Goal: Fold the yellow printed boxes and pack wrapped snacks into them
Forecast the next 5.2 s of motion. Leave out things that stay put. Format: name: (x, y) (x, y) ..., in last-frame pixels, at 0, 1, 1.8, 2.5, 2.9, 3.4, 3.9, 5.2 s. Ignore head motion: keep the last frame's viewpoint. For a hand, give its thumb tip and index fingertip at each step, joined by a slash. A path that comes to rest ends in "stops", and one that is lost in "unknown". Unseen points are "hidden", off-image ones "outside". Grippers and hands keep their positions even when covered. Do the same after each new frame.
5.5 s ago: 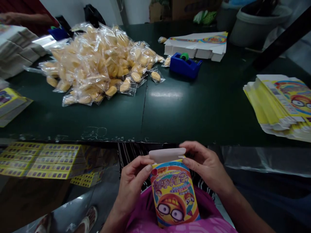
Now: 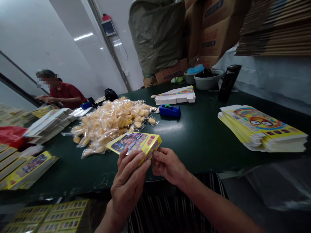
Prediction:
yellow printed box: (135, 144) (158, 175) (182, 149) stops
wrapped yellow snack: hidden hidden hidden (145, 145) (147, 142) (164, 140) hidden hidden
wrapped yellow snack: hidden hidden hidden (138, 153) (138, 153) (151, 150) (163, 146) hidden
left hand: (141, 167)/(151, 163) (155, 142)/(155, 144) (151, 150)/(154, 145) (157, 147)/(162, 143) (148, 146)/(152, 141) (162, 136)/(163, 130) (161, 147)/(164, 145) (162, 134)/(161, 133)
right hand: (153, 152)/(154, 158) (174, 155)/(163, 150) (196, 160)/(182, 141) (195, 156)/(181, 140) (194, 156)/(181, 140) (194, 156)/(181, 140) (193, 156)/(180, 140) (196, 154)/(182, 139)

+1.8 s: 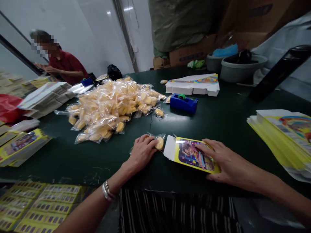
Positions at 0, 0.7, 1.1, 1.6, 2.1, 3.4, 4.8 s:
yellow printed box: (193, 155) (197, 157) (195, 154) (194, 154) (194, 153) (196, 154) (190, 161)
wrapped yellow snack: hidden (149, 144) (151, 140) (173, 141) hidden hidden hidden
wrapped yellow snack: hidden (139, 153) (139, 153) (155, 151) (171, 150) hidden hidden
left hand: (155, 149)/(158, 143) (164, 149)/(171, 144) (152, 144)/(157, 139) (170, 135)/(173, 127) (168, 148)/(172, 146) (172, 132)/(170, 131) (189, 162)/(191, 159)
right hand: (210, 172)/(195, 145) (210, 167)/(196, 145) (209, 167)/(195, 145) (210, 167)/(196, 145) (209, 167)/(195, 144) (212, 165)/(197, 143) (197, 176)/(191, 145)

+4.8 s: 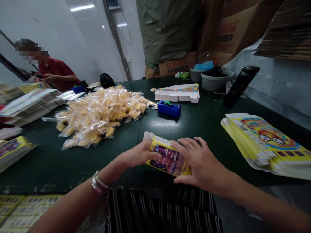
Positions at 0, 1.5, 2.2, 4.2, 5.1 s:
yellow printed box: (168, 157) outside outside hidden hidden
left hand: (166, 157)/(169, 155) (149, 219)/(151, 219) (160, 223)/(154, 218) unknown
right hand: (175, 170)/(169, 143) (177, 212)/(177, 211) (179, 221)/(180, 219) (173, 98)/(174, 101) (178, 104)/(178, 105)

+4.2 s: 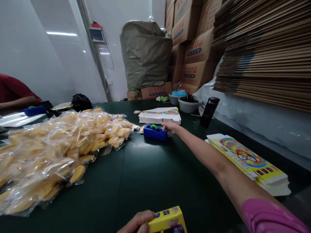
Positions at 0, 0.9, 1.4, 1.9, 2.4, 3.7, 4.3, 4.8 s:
yellow printed box: hidden hidden (142, 190) (145, 211) (147, 214) outside outside outside
right hand: (161, 123)/(161, 126) (166, 129)/(166, 130) (182, 187)/(172, 177) outside outside outside/(128, 177) outside/(135, 170) (141, 195)/(137, 189)

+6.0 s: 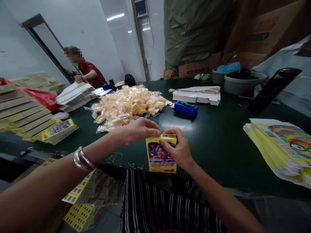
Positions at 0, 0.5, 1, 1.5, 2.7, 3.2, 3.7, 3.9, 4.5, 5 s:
yellow printed box: (162, 154) (163, 159) (155, 166) (154, 162) (51, 132) hidden hidden hidden hidden hidden
yellow printed box: (288, 140) (288, 140) (288, 140) (288, 140) (288, 140) (288, 140) (284, 137) (243, 126) (183, 136) (180, 136)
left hand: (161, 133)/(161, 135) (166, 150)/(162, 147) (152, 141)/(151, 137) (145, 150)/(146, 147) (66, 131)/(63, 122) unknown
right hand: (162, 140)/(166, 134) (164, 154)/(167, 146) (158, 169)/(160, 160) (166, 147)/(163, 138) unknown

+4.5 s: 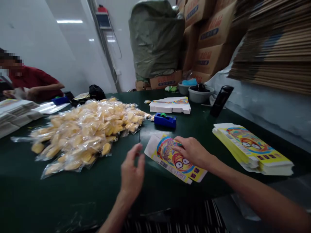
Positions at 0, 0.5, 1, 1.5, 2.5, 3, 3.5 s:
yellow printed box: (175, 157) (173, 161) (173, 173) (167, 195) outside outside outside
left hand: (147, 155)/(143, 145) (160, 164)/(161, 160) (158, 173)/(160, 176) (152, 184)/(141, 165) outside outside (187, 222)/(189, 229)
right hand: (174, 147)/(173, 147) (163, 159)/(162, 151) (162, 170)/(158, 168) (169, 172)/(161, 167) (206, 223)/(205, 217) outside (207, 217)/(213, 225)

